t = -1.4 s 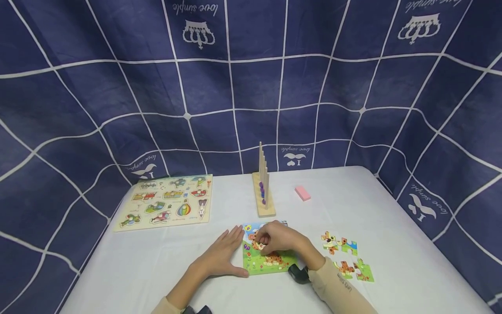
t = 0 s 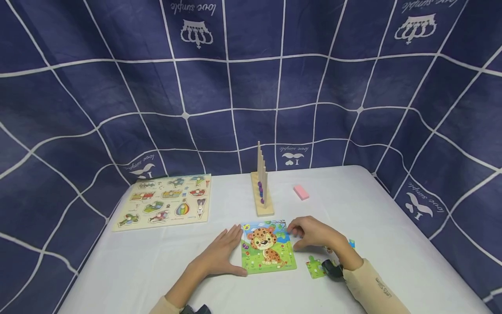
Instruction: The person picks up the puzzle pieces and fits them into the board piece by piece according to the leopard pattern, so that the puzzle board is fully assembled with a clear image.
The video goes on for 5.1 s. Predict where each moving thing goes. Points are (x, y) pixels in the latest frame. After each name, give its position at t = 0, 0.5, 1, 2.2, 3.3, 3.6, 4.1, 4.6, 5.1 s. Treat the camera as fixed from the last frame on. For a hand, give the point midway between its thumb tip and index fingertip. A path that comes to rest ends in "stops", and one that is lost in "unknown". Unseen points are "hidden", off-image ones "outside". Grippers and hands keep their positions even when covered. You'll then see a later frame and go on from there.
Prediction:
leopard face puzzle piece: hidden hidden (327, 239) (328, 238) (317, 237) (309, 237) (285, 239) (267, 240) (266, 241)
right hand: (289, 245) (310, 242) (324, 245) (329, 245) (318, 243) (309, 242) (286, 242) (267, 244) (264, 246)

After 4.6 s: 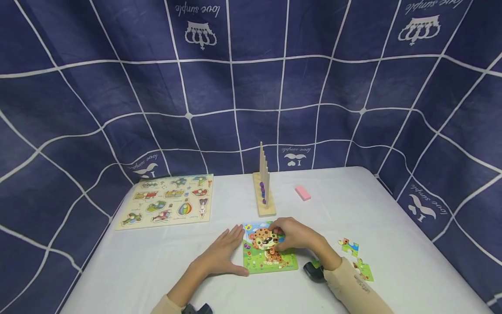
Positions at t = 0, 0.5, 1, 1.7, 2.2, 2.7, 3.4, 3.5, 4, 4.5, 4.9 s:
right hand: (269, 244) (265, 246) (265, 247) (264, 248) (265, 248) (265, 248) (267, 248) (268, 247) (285, 248) (316, 246) (336, 248)

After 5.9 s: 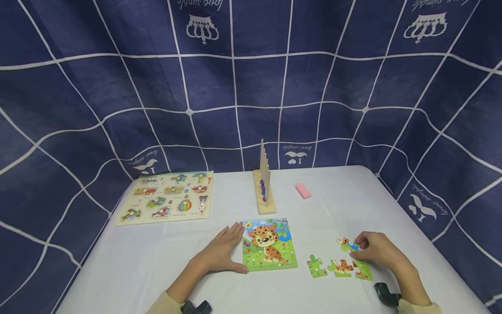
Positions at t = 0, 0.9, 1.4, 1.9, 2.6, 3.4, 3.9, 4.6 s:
blue and green puzzle piece: (349, 246) (346, 244) (341, 241) (323, 237) (293, 238) (283, 238) stops
right hand: (353, 254) (352, 251) (346, 249) (327, 244) (297, 244) (284, 246) (282, 247) (279, 247)

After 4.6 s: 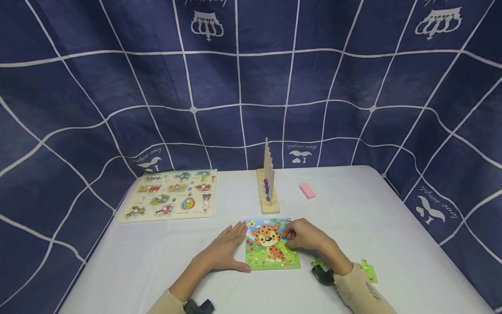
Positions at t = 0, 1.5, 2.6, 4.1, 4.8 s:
green grass corner puzzle piece: (316, 263) (316, 263) (320, 268) (318, 255) (293, 250)
right hand: (283, 247) (295, 242) (317, 270) (317, 261) (293, 251)

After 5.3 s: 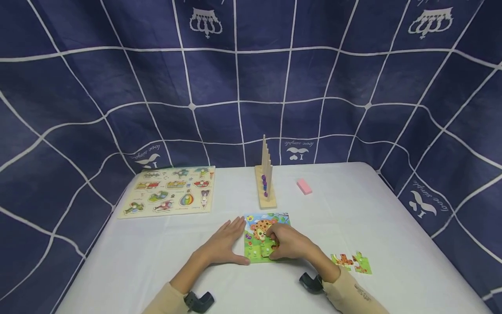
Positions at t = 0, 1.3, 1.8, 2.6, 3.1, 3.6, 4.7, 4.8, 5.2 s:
green grass corner puzzle piece: (267, 248) (256, 250) stops
right hand: (266, 251) (253, 253) (252, 252) (253, 251) (253, 250) (254, 251) (304, 251) (311, 251) (328, 259)

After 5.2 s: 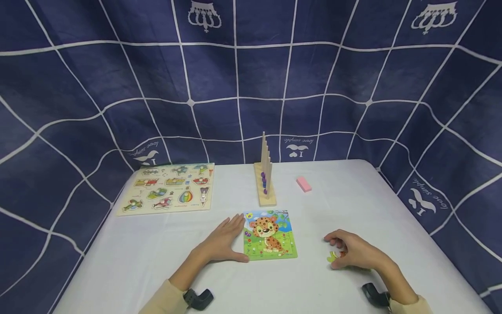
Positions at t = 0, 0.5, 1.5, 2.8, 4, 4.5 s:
leopard paws puzzle piece: (335, 257) (341, 259) (341, 259) (315, 243) (272, 243) (271, 244)
right hand: (327, 257) (343, 265) (343, 267) (318, 248) (274, 247) (270, 250)

